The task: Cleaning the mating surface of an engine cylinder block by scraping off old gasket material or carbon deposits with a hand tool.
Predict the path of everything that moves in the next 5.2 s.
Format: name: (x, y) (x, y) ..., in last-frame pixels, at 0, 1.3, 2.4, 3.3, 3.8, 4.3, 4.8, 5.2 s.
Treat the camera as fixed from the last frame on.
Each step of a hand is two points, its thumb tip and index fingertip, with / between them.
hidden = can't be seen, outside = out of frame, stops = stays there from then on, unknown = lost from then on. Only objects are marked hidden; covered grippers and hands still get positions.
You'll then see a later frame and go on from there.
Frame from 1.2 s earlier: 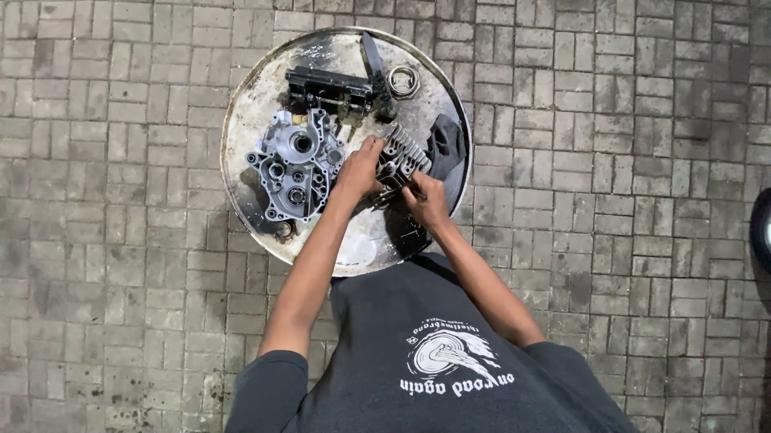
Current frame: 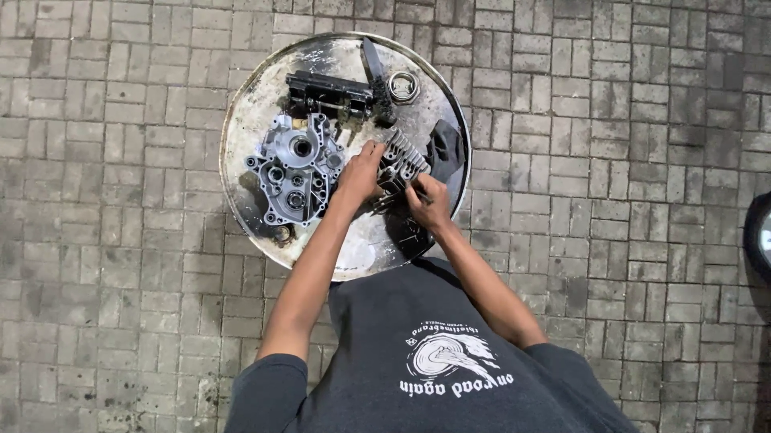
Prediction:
finned metal engine cylinder: (401, 162) (398, 160) (396, 160) (402, 161) (395, 165) (386, 171) (394, 168) (394, 165)
thin metal hand scraper: (418, 189) (396, 147) (400, 156) (404, 150) (403, 187) (407, 232) (427, 211) (422, 183)
left hand: (380, 193)/(386, 149) (373, 189)/(384, 149) (378, 193)/(383, 154) (377, 192)/(386, 149) (375, 196)/(382, 146) (369, 196)/(371, 161) (383, 211)/(373, 157) (387, 210)/(374, 158)
right hand: (409, 185)/(413, 192) (399, 166)/(399, 163) (399, 169)/(401, 164) (400, 156)/(407, 156) (396, 187)/(404, 190) (396, 216)/(397, 217) (421, 195)/(422, 198) (411, 172)/(416, 175)

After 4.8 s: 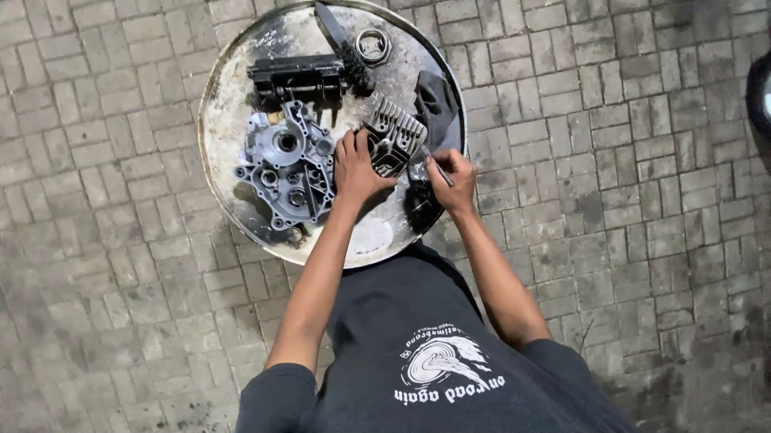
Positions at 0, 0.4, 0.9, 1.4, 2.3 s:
thin metal hand scraper: (440, 170) (425, 142) (426, 114) (422, 89) (408, 110)
right hand: (429, 156)/(431, 158) (411, 135)/(417, 137) (419, 119)/(423, 116) (416, 100)/(420, 101) (406, 122)/(413, 119)

